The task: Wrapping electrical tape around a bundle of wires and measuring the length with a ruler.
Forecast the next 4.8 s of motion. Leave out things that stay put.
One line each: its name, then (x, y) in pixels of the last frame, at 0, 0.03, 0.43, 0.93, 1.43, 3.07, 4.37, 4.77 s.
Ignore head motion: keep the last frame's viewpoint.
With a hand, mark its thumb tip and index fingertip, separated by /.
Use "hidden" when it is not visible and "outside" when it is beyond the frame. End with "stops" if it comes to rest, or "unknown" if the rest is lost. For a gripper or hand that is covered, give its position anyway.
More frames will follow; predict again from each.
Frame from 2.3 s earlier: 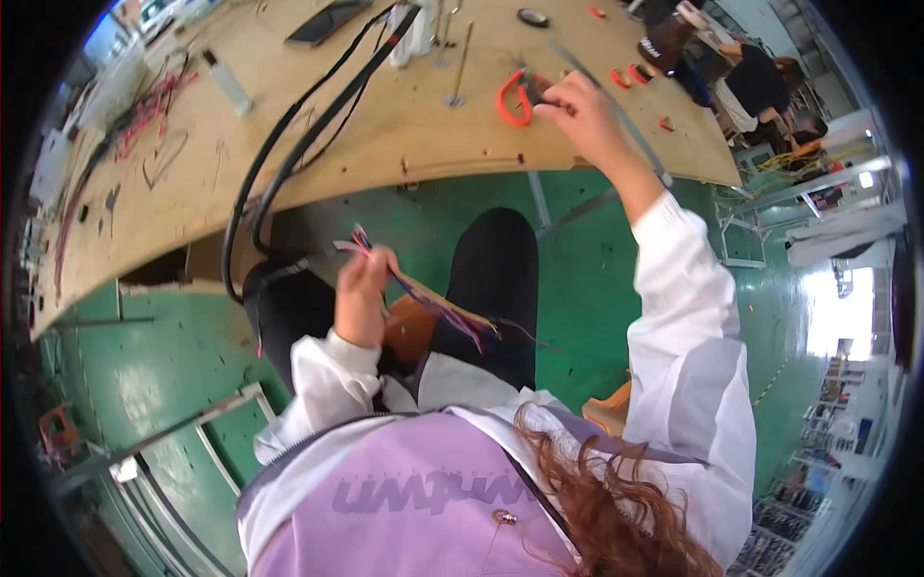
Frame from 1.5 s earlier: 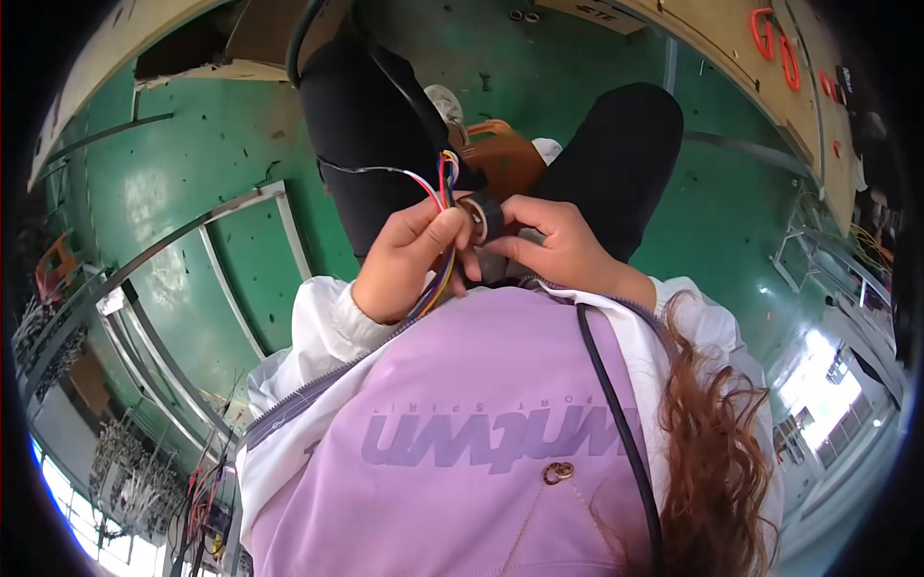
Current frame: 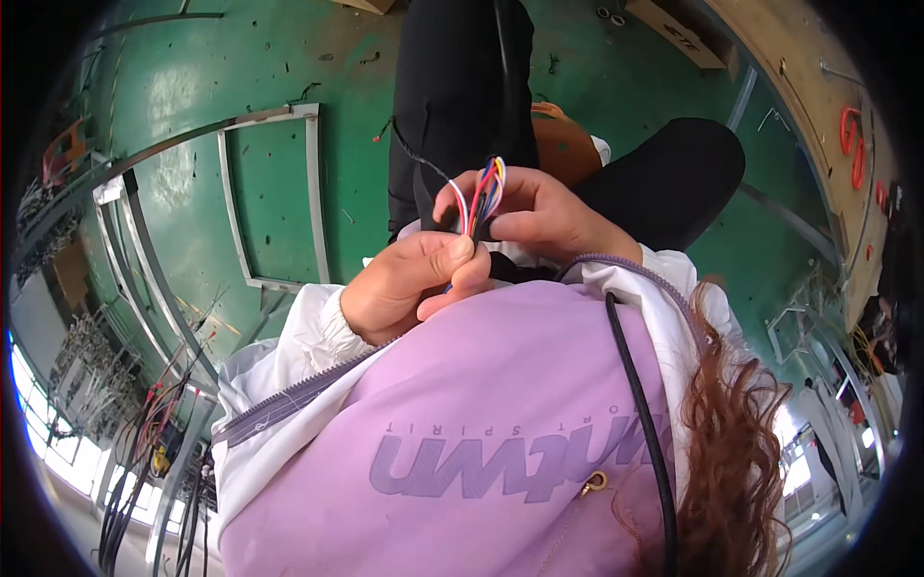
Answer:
black sleeved wire harness: (481, 195) (481, 196) (500, 177) (499, 133) (519, 135) (500, 129) (510, 134) (512, 121)
black electrical tape roll: (487, 228) (489, 229) (515, 230) (501, 176) (481, 131) (462, 139) (549, 200) (474, 135)
left hand: (461, 231)/(450, 293) (459, 229)/(448, 292) (479, 219)/(480, 263) (477, 159)/(473, 172) (468, 145)/(486, 201) (465, 143)/(482, 180) (474, 152)/(476, 185) (486, 188)/(496, 171)
right hand: (492, 234)/(455, 208) (500, 236)/(468, 215) (520, 226)/(526, 217) (511, 198)/(521, 192) (531, 165)/(486, 120) (475, 103)/(457, 100) (503, 168)/(479, 160) (534, 107)/(486, 172)

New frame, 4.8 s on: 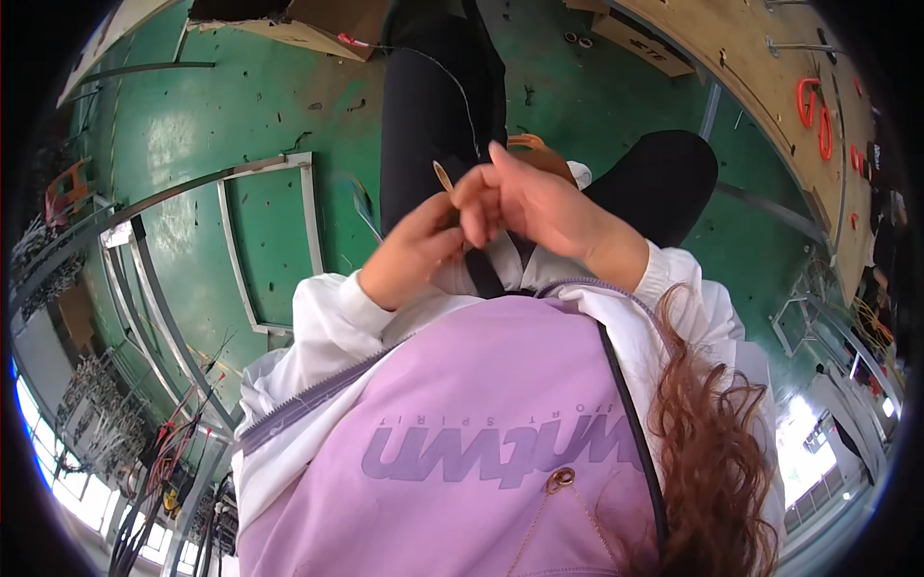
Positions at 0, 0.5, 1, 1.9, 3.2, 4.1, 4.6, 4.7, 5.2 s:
black sleeved wire harness: (484, 159) (377, 131) (383, 125) (412, 142) (335, 199) (356, 225) (403, 206) (451, 194) (376, 255)
black electrical tape roll: (449, 176) (376, 155) (403, 159) (409, 179) (299, 236) (325, 268) (329, 358) (329, 348) (298, 362)
left hand: (464, 223)/(474, 207) (333, 158)/(390, 197) (357, 164)/(402, 194) (433, 193)/(441, 199) (317, 249)/(358, 239) (344, 284)/(349, 275) (353, 368)/(376, 356) (349, 357)/(380, 356) (312, 379)/(341, 372)
right hand: (499, 144)/(462, 208) (394, 162)/(362, 154) (403, 157)/(371, 165) (392, 114)/(412, 133) (343, 157)/(325, 195) (337, 248)/(345, 273) (391, 342)/(364, 306) (413, 336)/(387, 309) (360, 342)/(344, 332)

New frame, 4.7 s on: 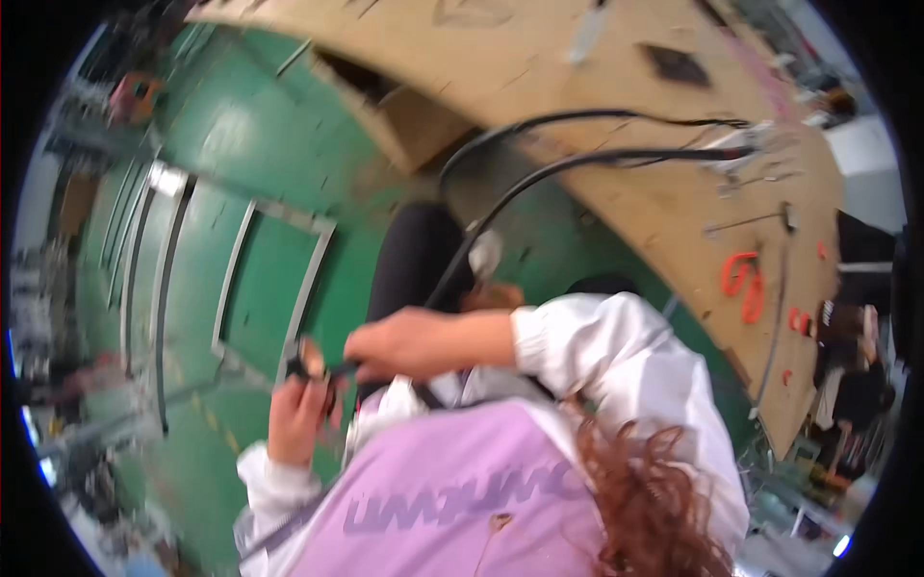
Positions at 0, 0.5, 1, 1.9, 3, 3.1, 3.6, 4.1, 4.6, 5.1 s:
black sleeved wire harness: (433, 297) (365, 320) (343, 299) (291, 364) (305, 329) (309, 328) (307, 355) (315, 322) (312, 317) (323, 373)
black electrical tape roll: (305, 362) (265, 370) (275, 384) (275, 366) (269, 341) (275, 346) (286, 363) (273, 352) (286, 337) (272, 353)
left hand: (317, 374)/(337, 389) (271, 387)/(294, 396) (272, 354)/(293, 387) (262, 375)/(272, 402) (271, 357)/(297, 375) (277, 356)/(306, 379) (274, 371)/(280, 391) (294, 362)/(286, 336) (299, 364)/(313, 366) (316, 382)/(318, 360)
right hand: (368, 382)/(358, 357) (321, 381)/(313, 365) (299, 351)/(288, 346) (289, 383)/(270, 366) (276, 342)/(278, 313) (281, 346)/(275, 307) (296, 379)/(275, 359) (273, 362)/(271, 367) (285, 333)/(292, 324) (289, 364)/(265, 364)

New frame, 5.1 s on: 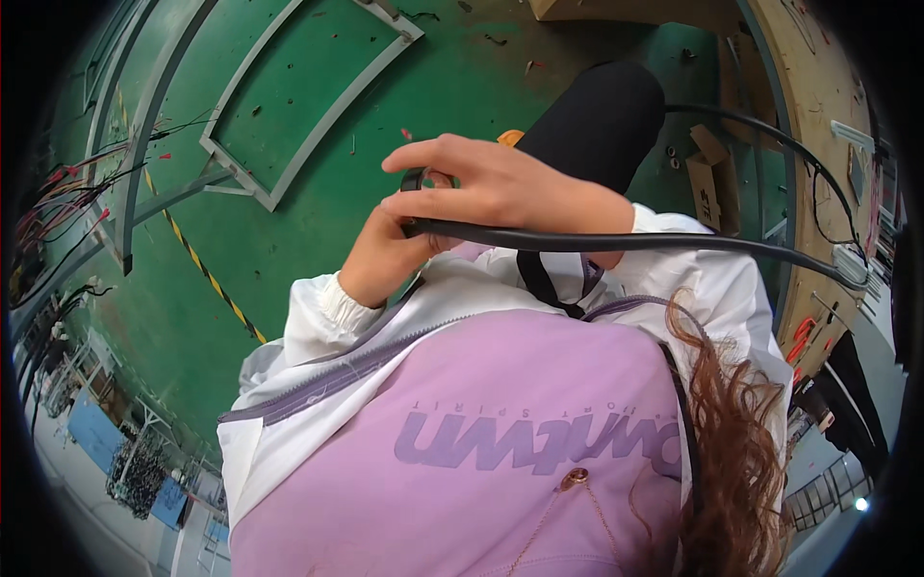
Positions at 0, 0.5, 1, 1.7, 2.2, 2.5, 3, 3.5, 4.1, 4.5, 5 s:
black sleeved wire harness: (469, 232) (452, 188) (462, 171) (484, 155) (468, 193) (475, 205) (469, 149) (490, 142) (472, 178) (483, 157) (520, 126)
black electrical tape roll: (416, 185) (390, 137) (414, 208) (442, 126) (396, 157) (439, 220) (405, 180) (429, 140) (393, 157) (448, 187) (462, 157)
left hand: (457, 244)/(459, 209) (361, 192)/(386, 203) (395, 177)/(380, 170) (411, 147)/(415, 206) (393, 204)/(412, 257) (422, 218)/(408, 219) (413, 199)/(419, 174) (460, 202)/(457, 198) (418, 206)/(413, 251) (426, 177)/(435, 154) (461, 143)/(472, 113)
right hand: (440, 211)/(399, 201) (409, 163)/(364, 153) (400, 236)/(399, 193) (467, 186)/(478, 99) (428, 159)/(396, 180) (420, 239)/(404, 207) (396, 206)/(395, 229) (437, 159)/(432, 96) (412, 185)/(384, 177) (444, 215)/(451, 195) (461, 167)/(447, 144)

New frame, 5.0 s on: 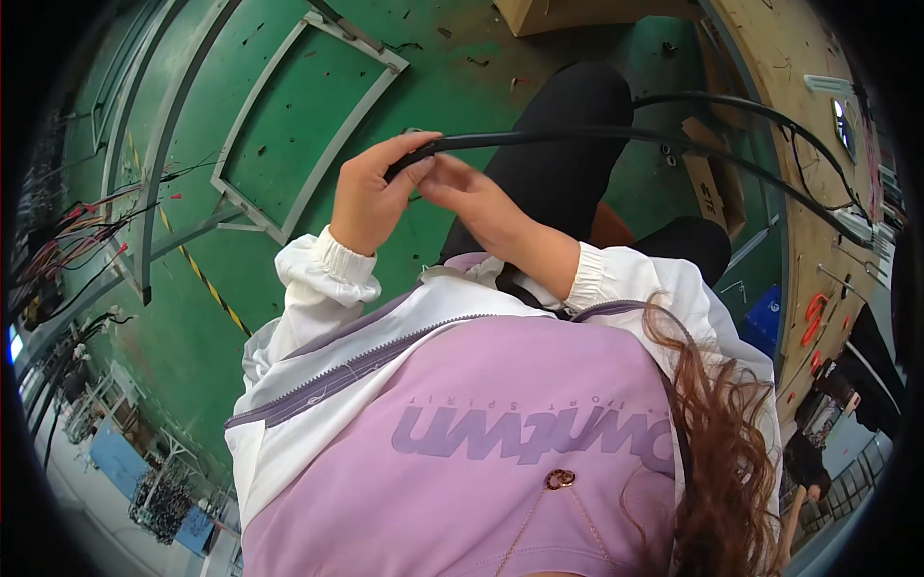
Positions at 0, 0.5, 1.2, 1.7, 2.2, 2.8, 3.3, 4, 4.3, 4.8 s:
black sleeved wire harness: (476, 140) (481, 138) (468, 143) (472, 135) (476, 178) (497, 178) (476, 161) (502, 167) (505, 164) (496, 161)
black electrical tape roll: (430, 176) (452, 180) (463, 183) (454, 178) (453, 153) (442, 211) (442, 196) (483, 195) (481, 193) (499, 190)
left hand: (424, 163)/(431, 135) (438, 159)/(444, 149) (470, 212)/(427, 168) (438, 163)/(463, 155) (436, 179)/(436, 147) (441, 191)/(432, 185) (430, 179)/(423, 181) (461, 170)/(460, 182) (460, 158)/(455, 173) (438, 175)/(445, 160)
right hand: (428, 186)/(417, 166) (490, 136)/(508, 130) (463, 157)/(459, 151) (476, 153)/(461, 152) (478, 190)/(475, 183) (560, 182)/(563, 177) (514, 214)/(534, 201) (451, 262)/(460, 256) (456, 210)/(465, 179) (500, 176)/(498, 205)

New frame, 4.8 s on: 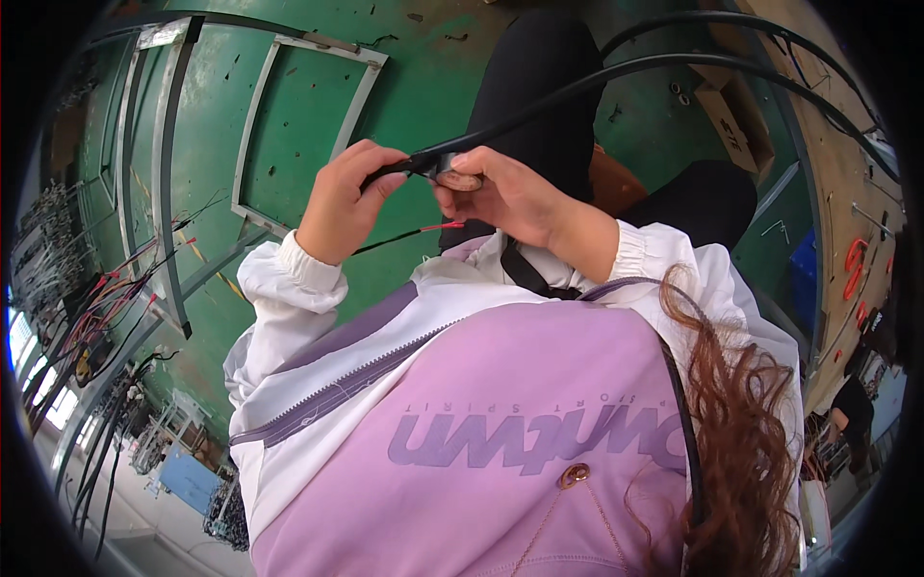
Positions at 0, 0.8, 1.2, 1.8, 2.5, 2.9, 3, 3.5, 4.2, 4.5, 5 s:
black sleeved wire harness: (455, 146) (474, 151) (477, 182) (383, 90) (464, 69) (487, 102) (488, 104) (489, 102) (497, 121) (514, 129) (487, 114)
black electrical tape roll: (458, 177) (448, 145) (451, 174) (481, 157) (517, 139) hidden hidden hidden (541, 218) (574, 248) (513, 198)
left hand: (398, 176)/(402, 158) (417, 145)/(427, 187) (417, 187)/(432, 211) (355, 119)/(356, 124) (455, 69)/(481, 66) (475, 149)/(473, 150) (478, 153)/(474, 153) (476, 170)/(466, 173) (450, 163)/(429, 152) (463, 156)/(424, 129) (495, 157)/(500, 159)
right hand: (455, 163)/(461, 192) (474, 175)/(446, 126) (449, 200)/(432, 182) (673, 194)/(685, 239) (471, 141)/(473, 147) (490, 146)/(492, 153) (490, 149)/(493, 154) (495, 157)/(494, 169) (474, 183)/(512, 220) (502, 217)/(541, 243) (497, 135)/(499, 176)

